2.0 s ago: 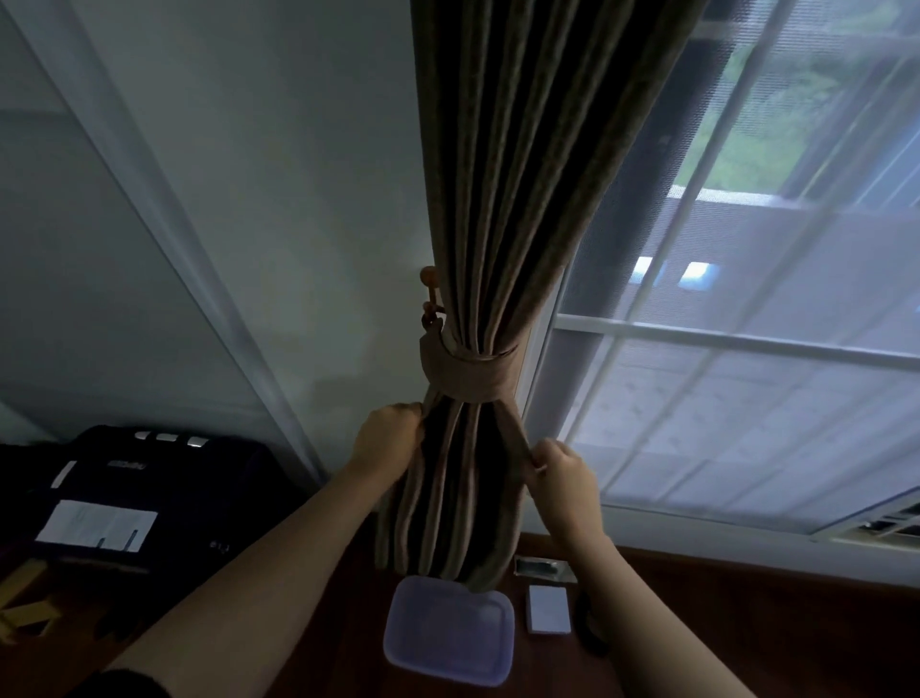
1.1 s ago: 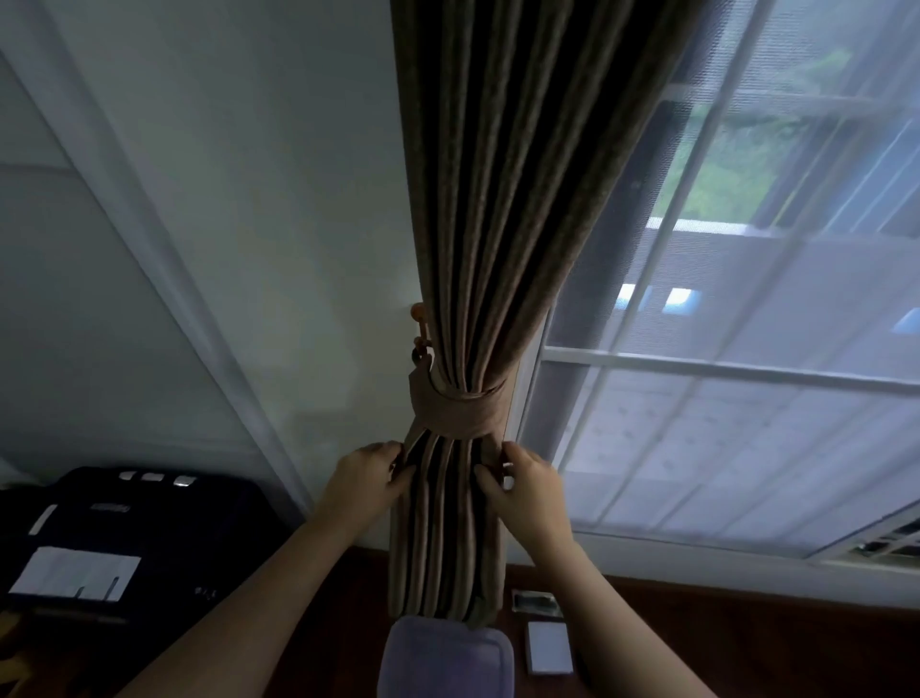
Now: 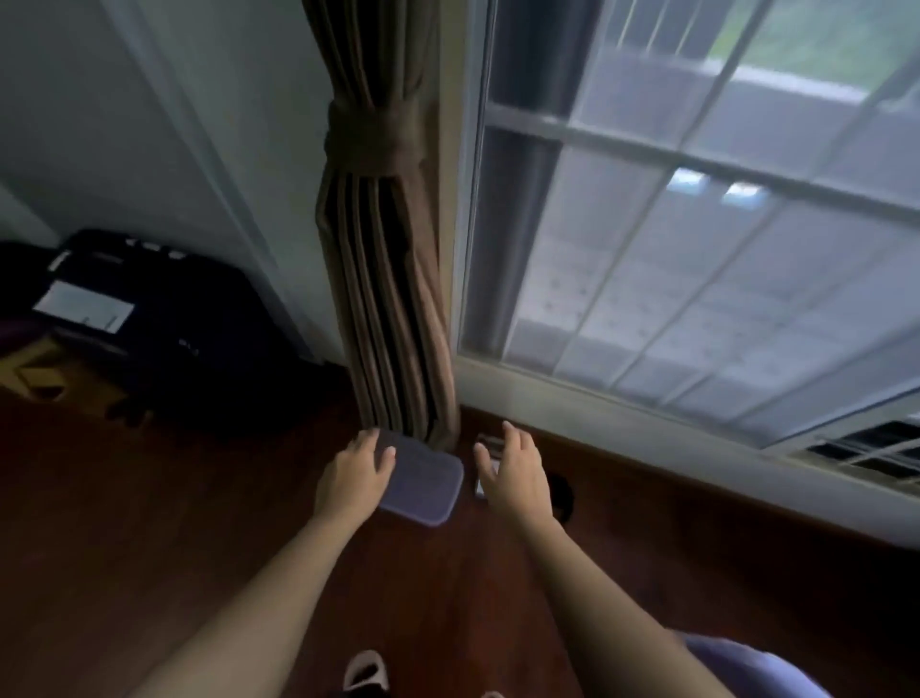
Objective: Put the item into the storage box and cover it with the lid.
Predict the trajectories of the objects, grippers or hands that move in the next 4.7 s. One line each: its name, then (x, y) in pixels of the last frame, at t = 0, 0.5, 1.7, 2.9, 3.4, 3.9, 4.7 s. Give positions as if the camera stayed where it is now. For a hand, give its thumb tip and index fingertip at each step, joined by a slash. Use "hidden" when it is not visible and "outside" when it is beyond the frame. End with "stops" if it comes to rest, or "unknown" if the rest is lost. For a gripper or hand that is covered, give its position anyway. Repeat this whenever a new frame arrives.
purple plastic storage box: (414, 482) (414, 482) (494, 568) stops
purple plastic lid: (414, 476) (414, 476) (495, 563) (494, 562) (513, 562) (613, 577) (603, 581)
left hand: (388, 444)/(372, 425) (375, 481)/(358, 469) (447, 565)/(440, 548) (470, 518)/(458, 513) (485, 511)/(475, 507) (497, 542)/(499, 511) (509, 511)/(503, 483)
right hand: (481, 441)/(509, 418) (448, 500)/(472, 482) (535, 597)/(563, 570) (538, 584)/(561, 573) (577, 582)/(582, 576) (611, 629)/(623, 630) (548, 582)/(574, 563)

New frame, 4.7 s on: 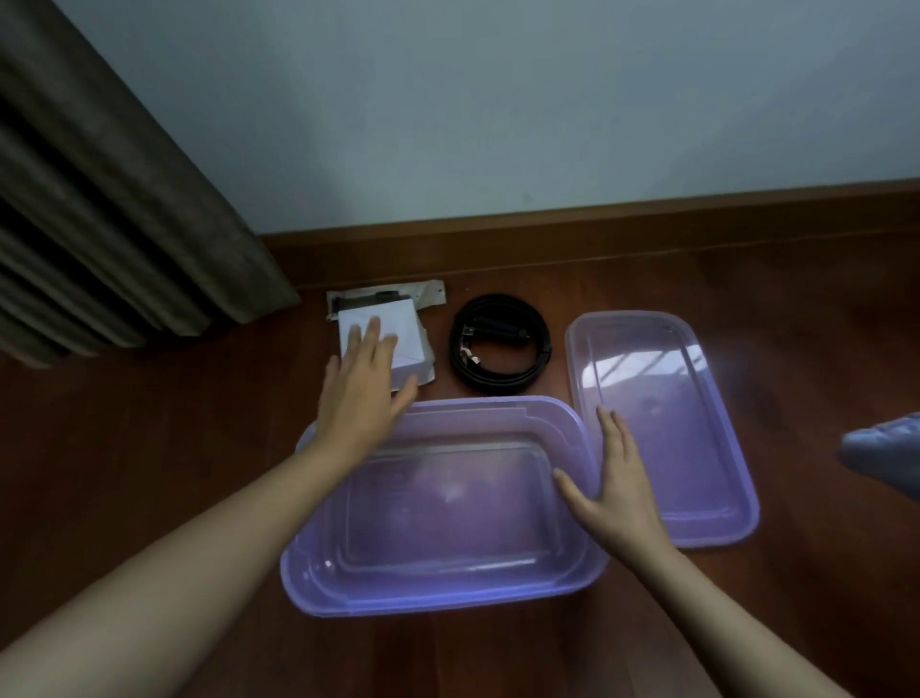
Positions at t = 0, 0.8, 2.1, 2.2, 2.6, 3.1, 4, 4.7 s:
small white cardboard box: (388, 340) (393, 322) (437, 490) (418, 482) (384, 473) stops
clear packet with dark item: (385, 296) (385, 296) (385, 296) (385, 296) (385, 296) (389, 298) (444, 475) (425, 542)
left hand: (421, 370)/(390, 327) (366, 318)/(388, 314) (439, 564)/(449, 467) (425, 550)/(436, 444) (417, 515)/(409, 429) (382, 330)/(387, 292) (404, 491)/(422, 467) (383, 520)/(429, 504)
right hand: (566, 478)/(599, 413) (554, 437)/(585, 391) (546, 494)/(576, 424) (551, 506)/(577, 433) (550, 505)/(580, 432) (545, 523)/(579, 441) (555, 489)/(579, 426) (556, 492)/(580, 426)

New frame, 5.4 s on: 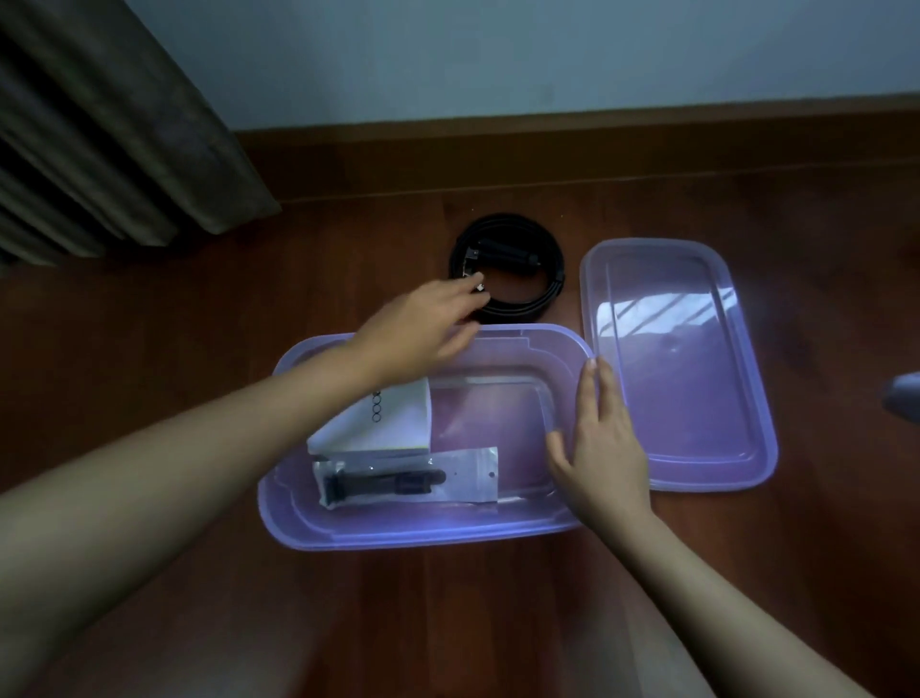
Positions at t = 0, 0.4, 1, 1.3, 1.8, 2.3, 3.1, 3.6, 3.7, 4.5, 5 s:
purple plastic lid: (677, 361) (677, 361) (677, 361) (677, 361) (677, 361) (677, 361) (677, 361) (676, 360) (680, 362) (469, 374) (443, 423)
coiled black cable: (506, 268) (507, 270) (515, 342) (517, 434) (508, 428) stops
small black cylindrical device: (509, 258) (509, 258) (509, 258) (509, 258) (509, 258) (504, 276) (519, 413) (498, 428) stops
left hand: (478, 314)/(484, 278) (477, 266)/(451, 259) (461, 313)/(495, 287) (481, 386)/(482, 366) (514, 339)/(492, 340) (488, 287)/(496, 258) (508, 434)/(499, 410) (490, 361)/(485, 374) (473, 347)/(477, 365) (298, 309)/(305, 279) (275, 428)/(258, 387)
right hand: (558, 431)/(590, 359) (557, 433)/(588, 363) (602, 402)/(589, 362) (592, 403)/(588, 361) (574, 421)/(590, 362) (569, 427)/(588, 367) (636, 398)/(658, 383) (669, 450)/(686, 501) (685, 456)/(713, 505) (626, 412)/(622, 364) (586, 416)/(607, 373)

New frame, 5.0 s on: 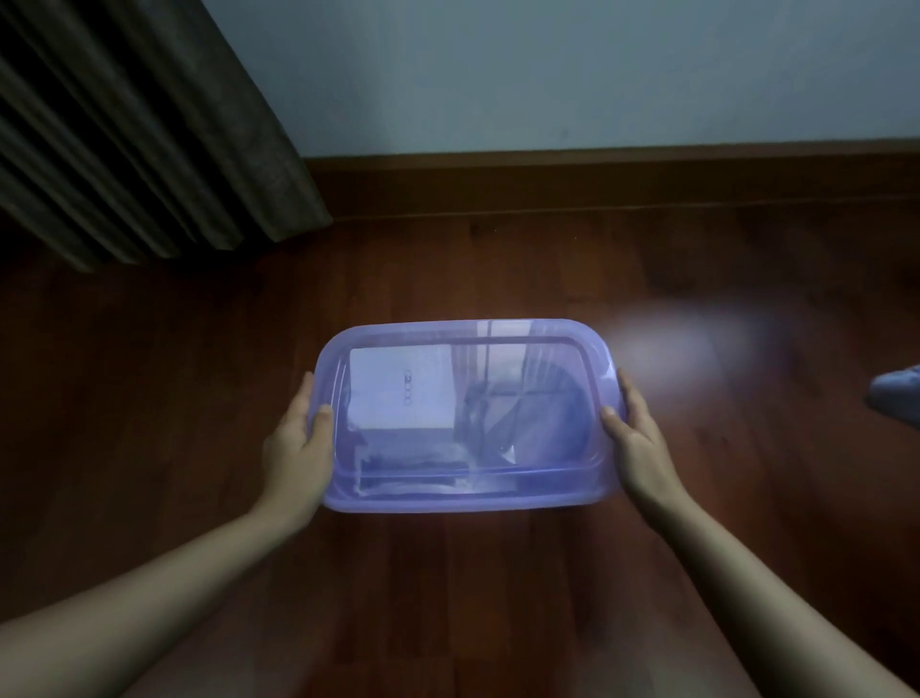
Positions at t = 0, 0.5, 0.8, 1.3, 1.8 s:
purple plastic storage box: (466, 425) (468, 421) (466, 424) (233, 423) outside
purple plastic lid: (466, 413) (468, 413) (467, 415) (239, 411) outside
left hand: (323, 403)/(309, 369) (333, 405)/(309, 370) (334, 402)/(311, 390) (16, 453)/(60, 468) outside
right hand: (596, 405)/(615, 370) (606, 402)/(618, 368) (591, 391)/(595, 392) (340, 377)/(368, 364) (93, 386)/(136, 360)

